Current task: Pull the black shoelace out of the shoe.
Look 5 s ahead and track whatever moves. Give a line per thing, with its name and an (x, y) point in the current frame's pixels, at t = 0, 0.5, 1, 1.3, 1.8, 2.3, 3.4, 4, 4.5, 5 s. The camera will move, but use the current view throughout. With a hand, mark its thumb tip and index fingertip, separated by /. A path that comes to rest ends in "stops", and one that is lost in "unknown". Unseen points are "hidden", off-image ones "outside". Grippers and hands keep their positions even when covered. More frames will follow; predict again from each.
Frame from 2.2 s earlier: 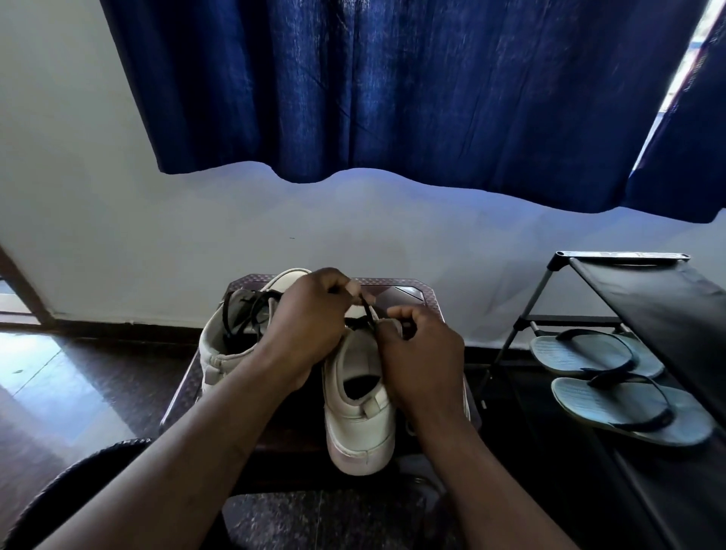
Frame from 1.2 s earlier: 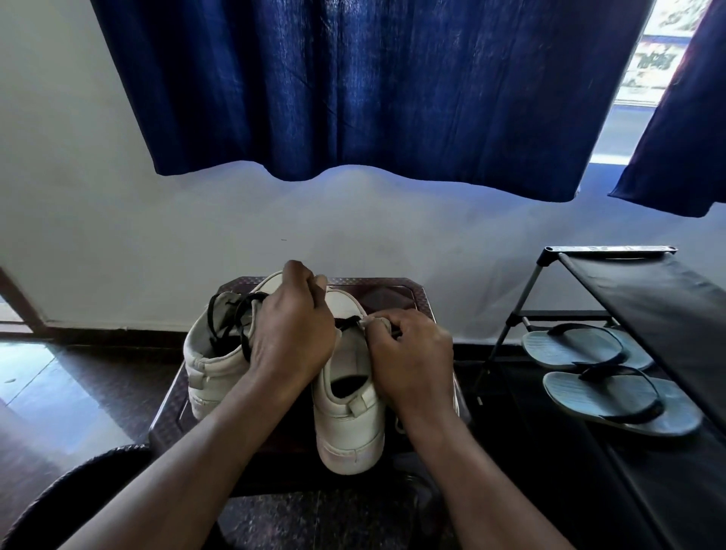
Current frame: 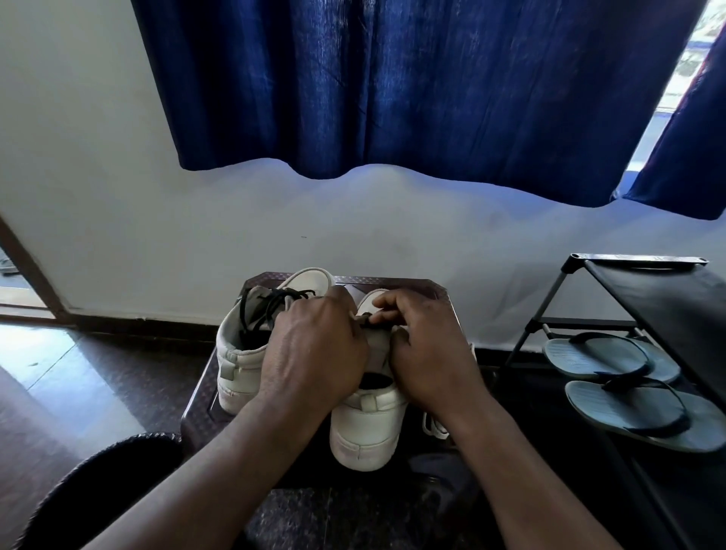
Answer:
black shoelace: (365, 320) (371, 320) (374, 323) (369, 325) (373, 321) (380, 326) (380, 325) (403, 325) (387, 309) (394, 324)
left hand: (348, 311)/(353, 306) (346, 310)/(351, 312) (358, 312)/(353, 312) (361, 314)/(355, 313) (358, 313)/(354, 312) (359, 316)/(355, 314) (361, 314)/(355, 314) (358, 314)/(354, 316) (357, 314)/(353, 314) (359, 322)/(366, 305)
right hand: (398, 335)/(369, 304) (388, 315)/(388, 319) (387, 307)/(386, 303) (377, 316)/(379, 323) (382, 318)/(383, 329) (372, 332)/(372, 320) (377, 329)/(377, 328) (430, 284)/(425, 283) (412, 286)/(403, 296) (416, 305)/(414, 302)

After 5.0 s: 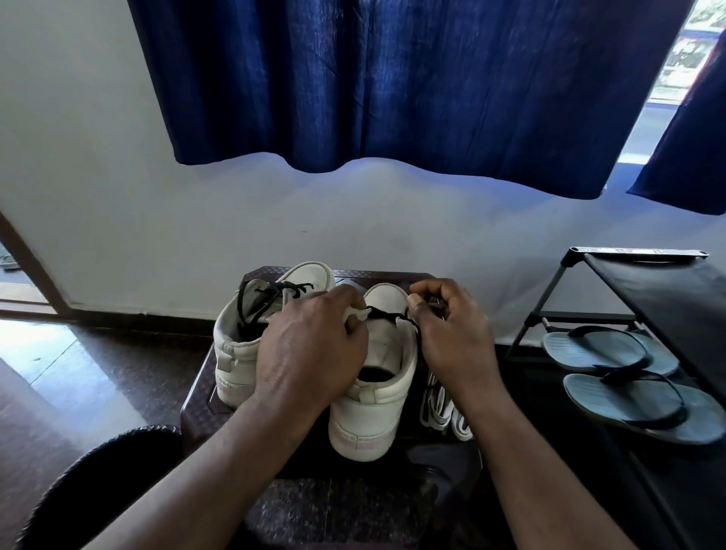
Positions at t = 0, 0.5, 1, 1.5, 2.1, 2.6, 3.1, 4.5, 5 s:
white sneaker: (375, 378) (370, 393) (370, 392) stops
left hand: (356, 314)/(362, 298) (378, 322)/(389, 314) (373, 311)/(377, 311) (379, 311)/(377, 308) (395, 310)/(385, 311) (389, 305)/(369, 319) (379, 301)/(356, 313) (367, 313)/(364, 321) (384, 304)/(366, 316)
right hand: (413, 297)/(411, 294) (394, 331)/(399, 314) (404, 329)/(406, 312) (408, 325)/(391, 316) (412, 323)/(408, 314) stops

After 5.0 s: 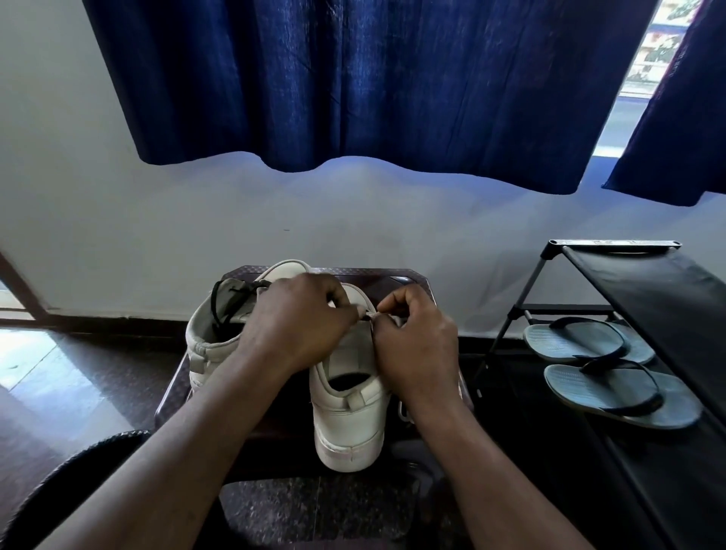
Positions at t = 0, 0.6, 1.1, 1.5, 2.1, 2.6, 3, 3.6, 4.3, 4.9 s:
black shoelace: (366, 316) (353, 315) (351, 311) (349, 315) (364, 321) (350, 310) (348, 311) (373, 291) (351, 301) (348, 318)
left hand: (361, 301)/(343, 313) (350, 285)/(334, 290) (343, 281)/(353, 290) (320, 280)/(332, 277) (347, 311)/(326, 319) (325, 306)/(315, 317) (334, 306)/(325, 320) (325, 310)/(323, 327) stops
right hand: (385, 318)/(381, 311) (385, 319)/(379, 311) (382, 317)/(378, 311) (387, 319)/(381, 310) (379, 333)/(358, 308) (353, 312)/(359, 322) (354, 306)/(359, 294) (423, 254)/(424, 261) (372, 284)/(363, 294) (358, 307)/(362, 319)

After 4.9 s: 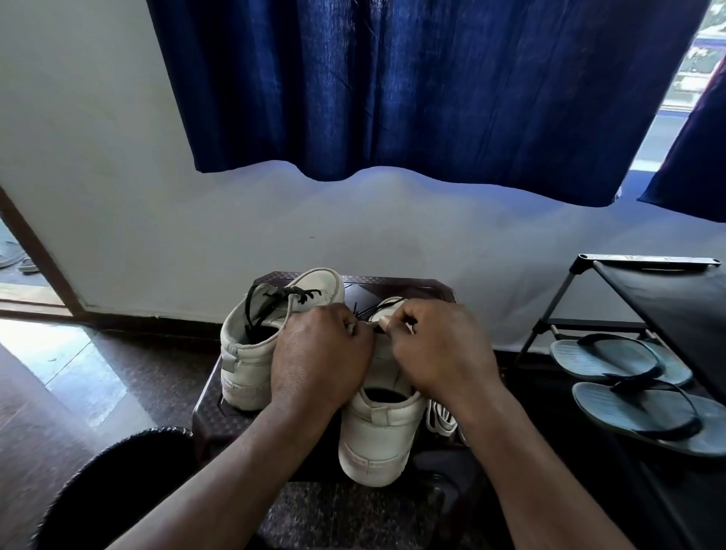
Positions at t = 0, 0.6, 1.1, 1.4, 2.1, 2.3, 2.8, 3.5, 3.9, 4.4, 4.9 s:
black shoelace: (379, 327) (411, 320) (413, 301) (408, 334) (479, 319) (421, 335) (434, 325) (395, 327) (395, 322) (395, 319) (373, 263)
left hand: (363, 316)/(353, 335) (359, 318)/(349, 340) (362, 316)/(353, 332) (362, 315)/(354, 332) (359, 320)/(353, 336) (364, 320)/(374, 315) (401, 318)/(410, 324) (379, 319)/(384, 322) (389, 309)/(384, 316) (396, 296)/(382, 308) (358, 234)/(369, 253)
right hand: (389, 317)/(393, 329) (460, 260)/(455, 283) (457, 265)/(449, 281) (429, 280)/(435, 295) (514, 252)/(488, 280) (440, 285)/(449, 307) (409, 306)/(413, 307) (410, 331)/(411, 319) (410, 329)/(419, 313) stops

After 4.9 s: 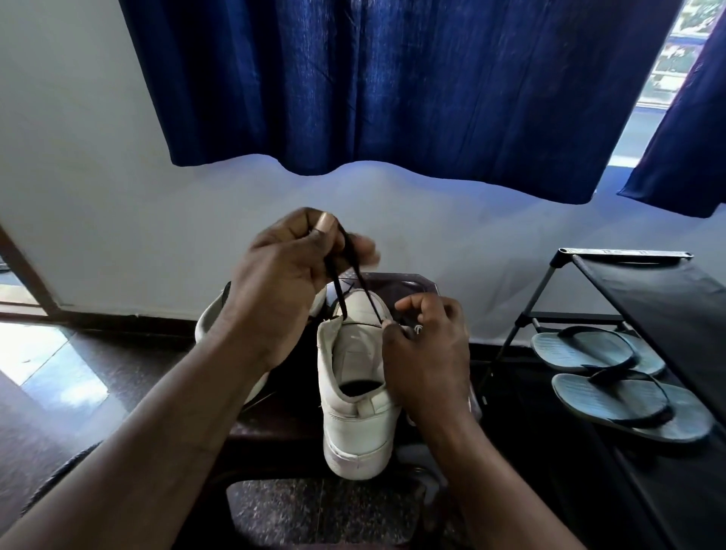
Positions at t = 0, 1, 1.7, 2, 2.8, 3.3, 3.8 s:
black shoelace: (349, 256) (341, 296) (349, 305) (377, 332) (375, 328) (361, 324) (369, 325)
left hand: (334, 227)/(345, 246) (329, 273)/(350, 271) (323, 235)/(329, 270) (369, 312)/(353, 320) (366, 315)/(350, 320) (336, 301)/(350, 306) (343, 310)/(341, 310)
right hand: (393, 325)/(396, 307) (391, 319)/(389, 306) (393, 319)/(386, 321) (393, 316)/(394, 316) stops

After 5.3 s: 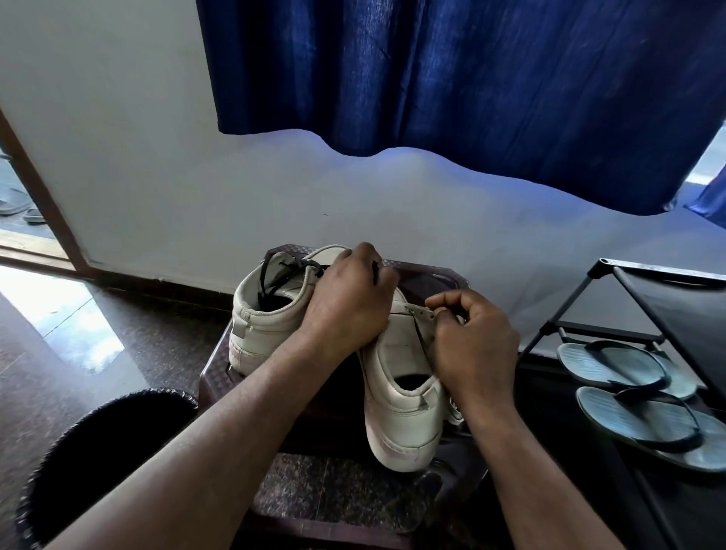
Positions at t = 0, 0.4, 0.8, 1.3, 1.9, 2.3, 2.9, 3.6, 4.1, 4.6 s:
black shoelace: (379, 278) (362, 304) (401, 267) (408, 282) (400, 233) (346, 228) (384, 276) (398, 295) (358, 276) (397, 277)
white sneaker: (403, 381) (399, 380) (403, 386) (388, 370) stops
white sneaker: (272, 305) (272, 305) (272, 305) (272, 305) (275, 332) (287, 340) stops
left hand: (385, 267)/(379, 278) (360, 225)/(375, 223) (407, 198)/(428, 218) (374, 213)/(384, 226) (386, 229)/(373, 250) (289, 163)/(312, 182) (377, 247)/(358, 238) (408, 274)/(378, 284) (311, 172)/(335, 218) (386, 256)/(384, 268)
right hand: (443, 310)/(426, 306) (436, 313)/(420, 305) (383, 306)/(376, 305) (453, 290)/(442, 268) (428, 254)/(426, 252) (386, 282)/(384, 284) (421, 267)/(427, 269) (422, 280)/(417, 277) (409, 283)/(401, 276) (403, 296)/(410, 281)

